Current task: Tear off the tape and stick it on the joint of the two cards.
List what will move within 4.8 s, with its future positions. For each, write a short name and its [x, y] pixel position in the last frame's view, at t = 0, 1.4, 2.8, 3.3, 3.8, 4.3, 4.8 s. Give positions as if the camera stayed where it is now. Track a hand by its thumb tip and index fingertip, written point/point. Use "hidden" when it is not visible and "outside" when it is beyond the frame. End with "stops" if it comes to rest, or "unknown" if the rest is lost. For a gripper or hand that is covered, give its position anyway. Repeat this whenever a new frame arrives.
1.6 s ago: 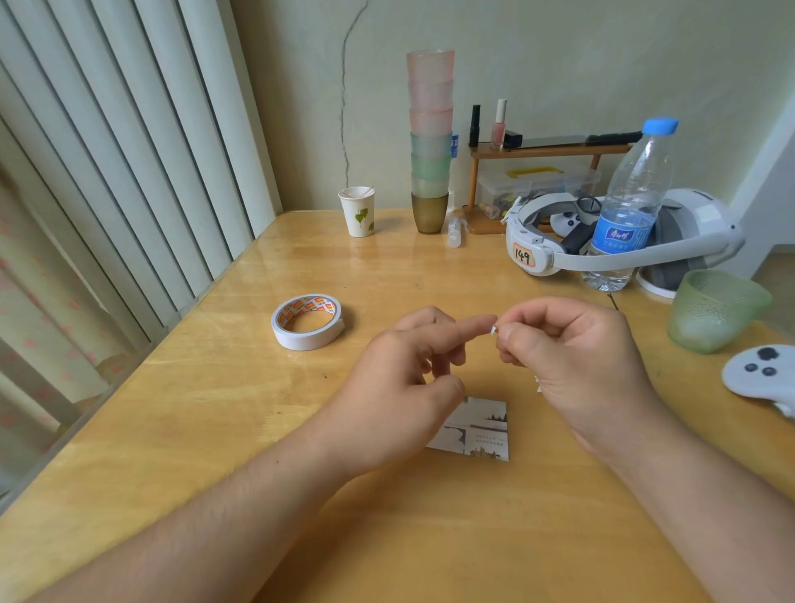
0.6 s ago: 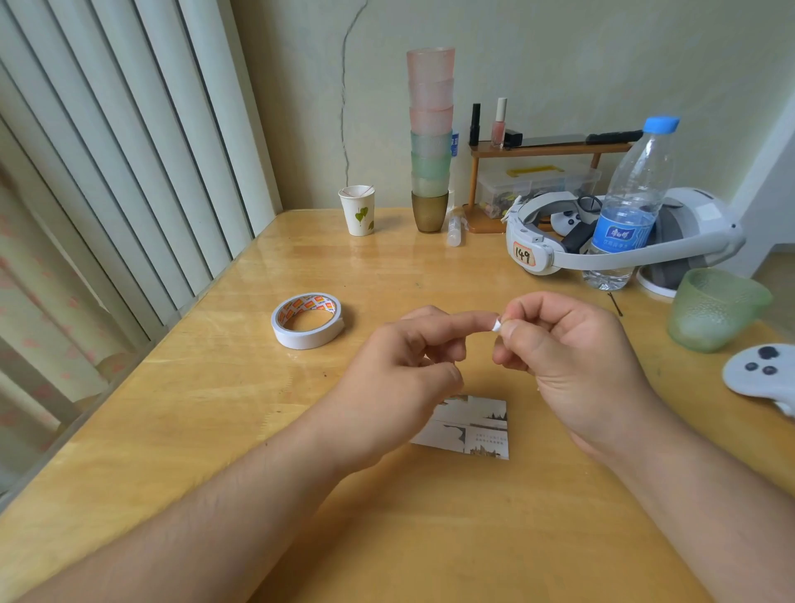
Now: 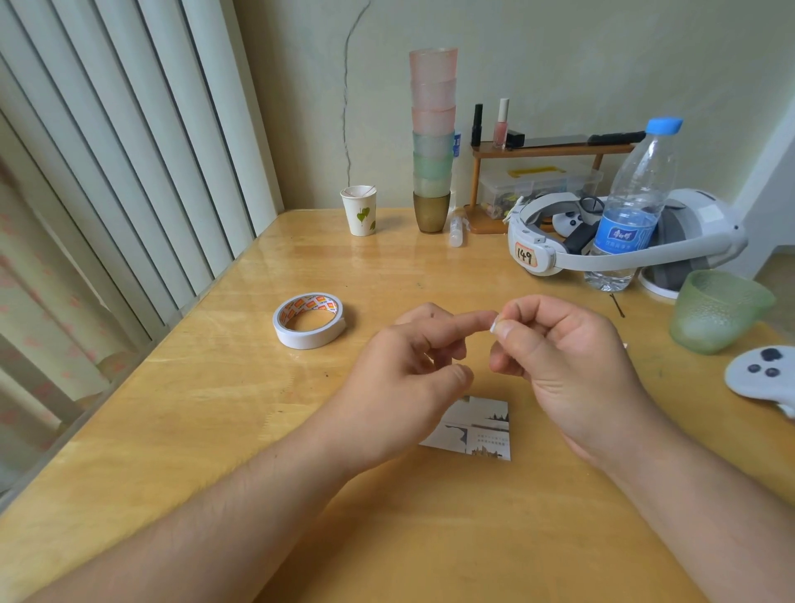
small white tape piece: [494, 326] hidden [498, 303] [499, 314] [499, 326] [490, 340] [487, 324]
left hand: [464, 370]/[504, 318] [469, 379]/[507, 342] [463, 376]/[503, 299] [459, 369]/[497, 296] [481, 357]/[503, 327] [469, 347]/[488, 363] [465, 327]/[499, 328]
right hand: [485, 326]/[490, 333] [499, 332]/[498, 333] [512, 310]/[516, 302] [503, 315]/[500, 315] [491, 338]/[486, 320] [478, 347]/[478, 329] [494, 327]/[506, 310]

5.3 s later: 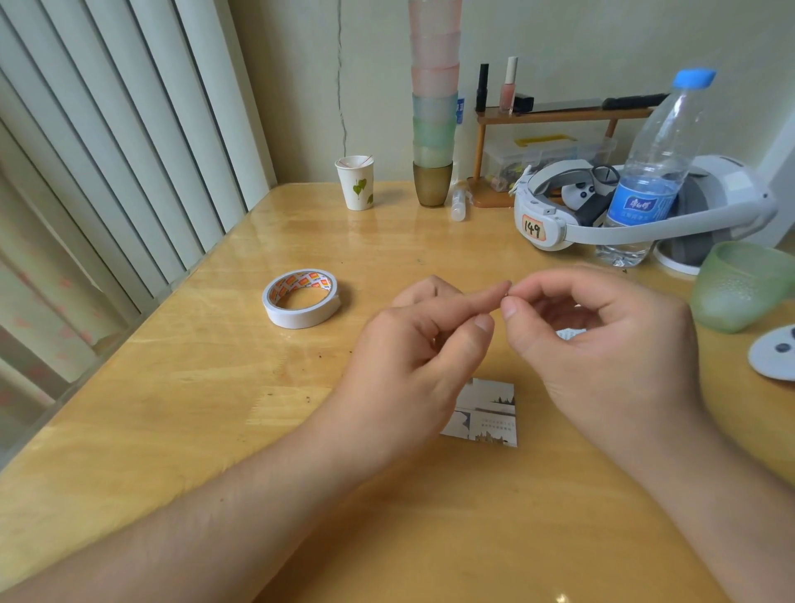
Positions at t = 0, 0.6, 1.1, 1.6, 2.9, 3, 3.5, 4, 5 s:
white illustrated card: [479, 412] [479, 412] [479, 412] [479, 412] [479, 412] [479, 412] [474, 412] [480, 411] [464, 411]
small white tape piece: [508, 291] [514, 285] [509, 292] [515, 291] [516, 336] [516, 339] hidden hidden hidden
left hand: [484, 316]/[515, 283] [489, 317]/[514, 282] [475, 304]/[512, 287] [439, 295]/[480, 289] [418, 289]/[461, 328] [430, 308]/[467, 345] [418, 411]/[459, 381] [437, 449]/[455, 395] [432, 458]/[461, 394]
right hand: [510, 299]/[507, 299] [506, 302]/[509, 311] [509, 301]/[508, 306] [516, 300]/[517, 303] [490, 332]/[466, 326] [507, 352]/[478, 349] [488, 407]/[482, 370] [491, 405]/[487, 378] [464, 394]/[475, 365]

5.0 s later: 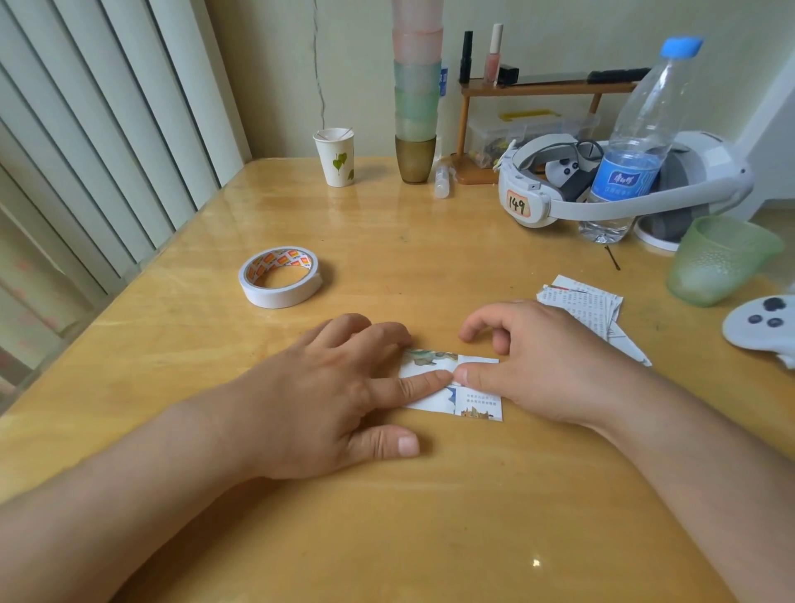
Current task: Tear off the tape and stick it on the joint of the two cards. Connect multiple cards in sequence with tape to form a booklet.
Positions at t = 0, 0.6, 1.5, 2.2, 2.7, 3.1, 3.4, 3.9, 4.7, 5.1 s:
white illustrated card: [452, 384] [450, 383] [470, 394] [464, 323] [463, 324] [453, 304] [438, 303] [452, 256] hidden hidden
photo card with red corner and text back: [579, 308] [579, 308] [575, 321] [577, 326] [596, 324] [591, 276] [569, 234] [457, 296] [463, 298] [469, 300]
left hand: [419, 434]/[447, 371] [415, 453]/[442, 344] [423, 369]/[439, 342] [411, 322]/[413, 304] [408, 325]/[413, 304] [400, 314]/[409, 306] [398, 289]/[399, 297] [396, 280]/[396, 290] [406, 273]/[425, 289] [407, 269]/[429, 288]
right hand: [450, 371]/[461, 341] [451, 370]/[460, 341] [575, 294]/[574, 281] [562, 312]/[578, 296] [596, 300]/[600, 296] [614, 241]/[618, 240] [584, 227]/[592, 210] [480, 304]/[501, 230] [483, 294]/[486, 300] [485, 293]/[493, 301]

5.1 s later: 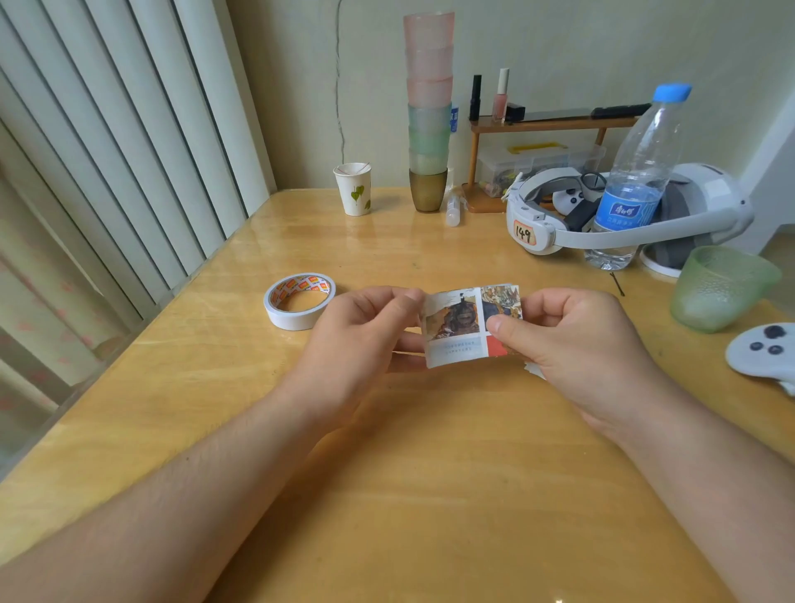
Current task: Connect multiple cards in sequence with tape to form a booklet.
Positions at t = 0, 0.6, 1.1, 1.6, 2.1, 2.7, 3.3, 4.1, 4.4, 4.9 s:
photo card with red corner and text back: [472, 326] [468, 325] [474, 329] [472, 324] [459, 328] [467, 349] [465, 342] [442, 309] [428, 276] [408, 242]
left hand: [416, 297]/[436, 314] [428, 314]/[434, 319] [430, 317]/[434, 318] [453, 323]/[458, 308] [453, 326]/[465, 327] [465, 337]/[471, 346] [450, 323]/[460, 344] [443, 311]/[421, 360] [419, 304]/[430, 323] [398, 312]/[414, 281]
right hand: [488, 319]/[495, 327] [484, 318]/[498, 326] [471, 328]/[471, 310] [473, 325]/[470, 308] [457, 327]/[461, 330] [464, 330]/[466, 361] [463, 338]/[482, 370] [481, 312]/[491, 326] [483, 307]/[485, 294] [435, 253]/[447, 245]

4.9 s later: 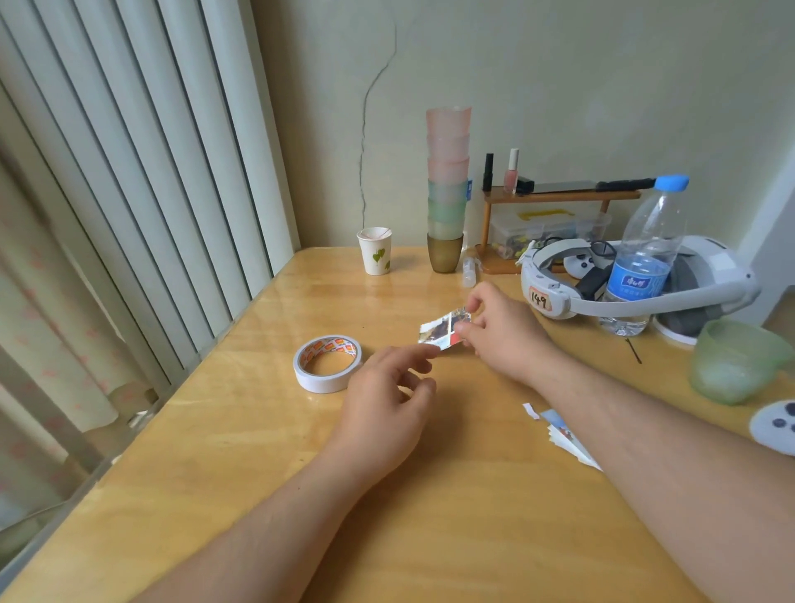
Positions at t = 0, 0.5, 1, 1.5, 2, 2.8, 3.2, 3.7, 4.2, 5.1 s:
white tape roll: [328, 363] [328, 363] [328, 363] [336, 363] [458, 377] [471, 379] [466, 380] [463, 401] [459, 403] [465, 424]
photo card with red corner and text back: [446, 331] [448, 349] [461, 362] stops
left hand: [425, 380]/[440, 350] [436, 392]/[454, 381] [436, 393]/[454, 384] [355, 362]/[350, 351] [457, 400]/[462, 386] [477, 405]/[471, 401] [478, 401]/[465, 384] [469, 399]/[474, 390] [467, 396]/[469, 390] [463, 379]/[463, 389]
right hand: [457, 320]/[469, 313] [479, 338]/[469, 343] [492, 325]/[485, 335] [485, 408]/[489, 421] [504, 387]/[495, 369] [494, 392]/[501, 390] [490, 394]/[493, 359] [491, 396]/[491, 397] [488, 393]/[489, 377] [495, 391]/[491, 399]

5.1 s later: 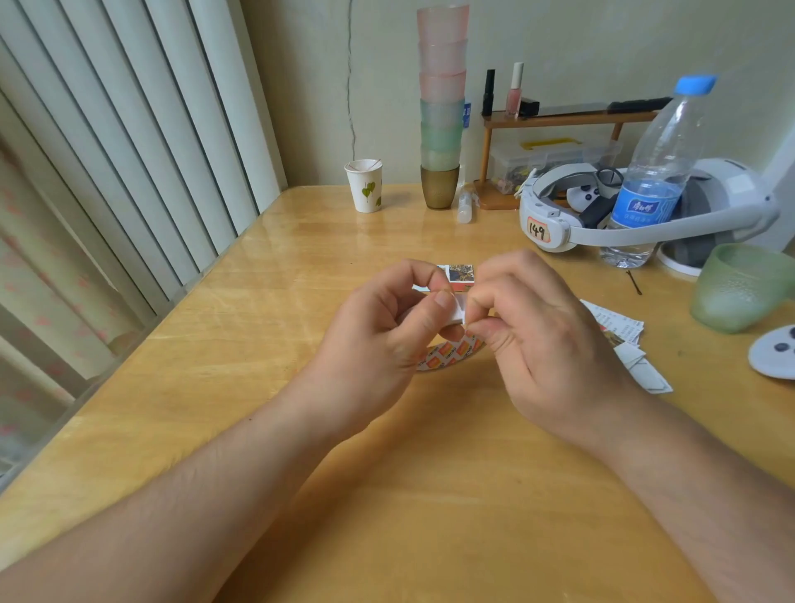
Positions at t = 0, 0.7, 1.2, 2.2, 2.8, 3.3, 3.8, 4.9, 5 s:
white tape roll: [443, 338] [319, 288] [308, 309] stops
small white tape piece: [457, 311] [466, 307] [460, 291] [462, 291] [479, 316] [465, 319] [492, 308] stops
left hand: [446, 299]/[446, 309] [331, 279]/[318, 266] [435, 323]/[464, 283] [465, 301]/[474, 292] [435, 292]/[477, 318] [424, 285]/[471, 314] [421, 275]/[491, 318] [420, 270]/[497, 309] [419, 267]/[501, 305]
right hand: [480, 311]/[477, 320] [476, 310]/[469, 305] [470, 303]/[474, 291] [477, 294]/[465, 281] [460, 320]/[459, 308] [478, 311]/[462, 307] [464, 312]/[475, 304] [493, 303]/[482, 300] [486, 301]/[480, 297]

